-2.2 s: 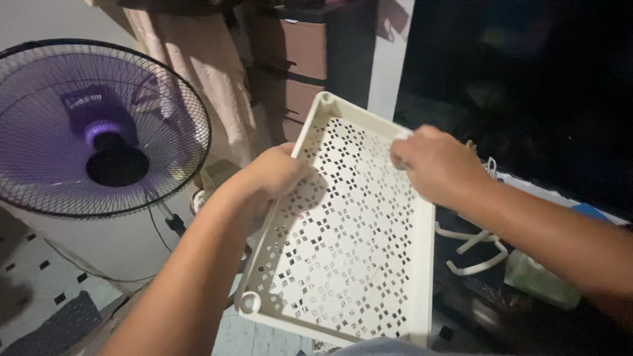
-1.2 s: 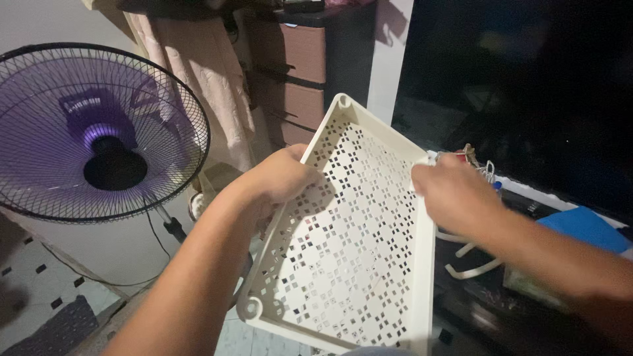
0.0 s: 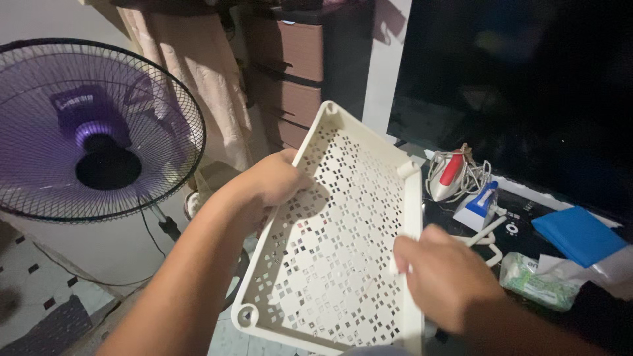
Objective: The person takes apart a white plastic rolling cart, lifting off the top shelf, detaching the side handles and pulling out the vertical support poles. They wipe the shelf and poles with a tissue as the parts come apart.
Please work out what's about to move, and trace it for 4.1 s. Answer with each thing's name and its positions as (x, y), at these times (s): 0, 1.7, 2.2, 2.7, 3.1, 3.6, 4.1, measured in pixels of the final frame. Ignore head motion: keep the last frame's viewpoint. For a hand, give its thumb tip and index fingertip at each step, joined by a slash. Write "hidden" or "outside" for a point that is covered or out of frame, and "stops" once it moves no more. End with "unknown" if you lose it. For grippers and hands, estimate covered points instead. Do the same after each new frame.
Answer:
white perforated plastic shelf tray: (336, 237) (557, 243) (544, 231) (527, 216) stops
white plastic support pole: hidden (367, 273) (367, 273) (367, 273) (388, 256) (345, 253) (393, 203)
white tissue: (395, 264) hidden hidden (462, 240) (422, 267) (369, 303) (392, 247)
left hand: (311, 181)/(313, 172) (373, 248)/(369, 257) (339, 263)/(338, 274) (319, 273)/(317, 282) (315, 268)/(317, 276) (328, 282)/(331, 289) (381, 265)/(371, 270)
right hand: (412, 269)/(405, 274) (586, 319)/(602, 335) unknown

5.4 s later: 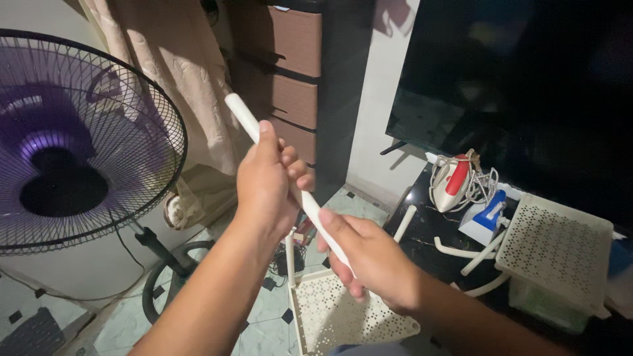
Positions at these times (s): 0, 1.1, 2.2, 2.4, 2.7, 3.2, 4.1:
white plastic support pole: (300, 193) (377, 241) (402, 214) (410, 216) (398, 221) (410, 223) (346, 266)
white tissue: hidden (412, 209) (409, 215) (453, 177) (428, 183) (489, 154) (488, 164)
left hand: (261, 124)/(279, 145) (393, 224)/(392, 253) (397, 224)/(398, 256) (391, 220)/(399, 253) (385, 213)/(395, 246) (394, 223)/(395, 265) (390, 204)/(382, 238)
right hand: (331, 217)/(326, 253) (403, 155)/(386, 173) (435, 153)/(418, 172) (475, 121)/(455, 147) (460, 117)/(431, 137) (533, 88)/(497, 112) (502, 101)/(472, 127)

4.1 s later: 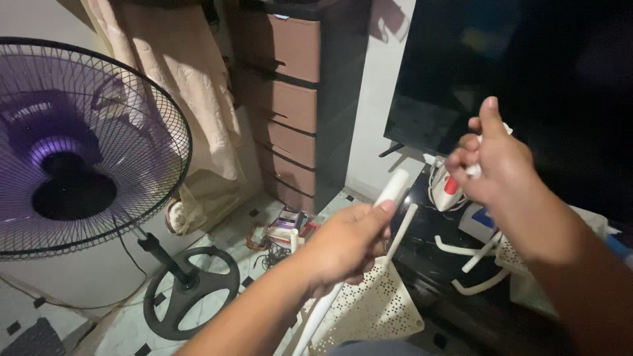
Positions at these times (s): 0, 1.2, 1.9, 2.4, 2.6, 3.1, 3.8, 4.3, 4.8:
white plastic support pole: (351, 262) (353, 226) (362, 190) (316, 177) (328, 189) (325, 186) (270, 187) (296, 185) (343, 221)
white tissue: (479, 163) (452, 170) (380, 150) (368, 217) (358, 235) (361, 244) (360, 247) (354, 244) (379, 236)
left hand: (389, 203)/(382, 236) (398, 196)/(394, 233) (341, 133)/(366, 138) (269, 77)/(292, 106) (296, 79)/(307, 112) (300, 65)/(292, 122) (168, 61)/(186, 120) (278, 120)/(295, 154) (355, 224)/(342, 227)
right hand: (489, 104)/(463, 129) (425, 172)/(418, 172) (367, 166)/(352, 172) (365, 188)/(341, 209) (354, 190)/(330, 217) (351, 191)/(331, 223) (332, 230)/(326, 241) (348, 221)/(333, 243) (373, 211)/(358, 221)

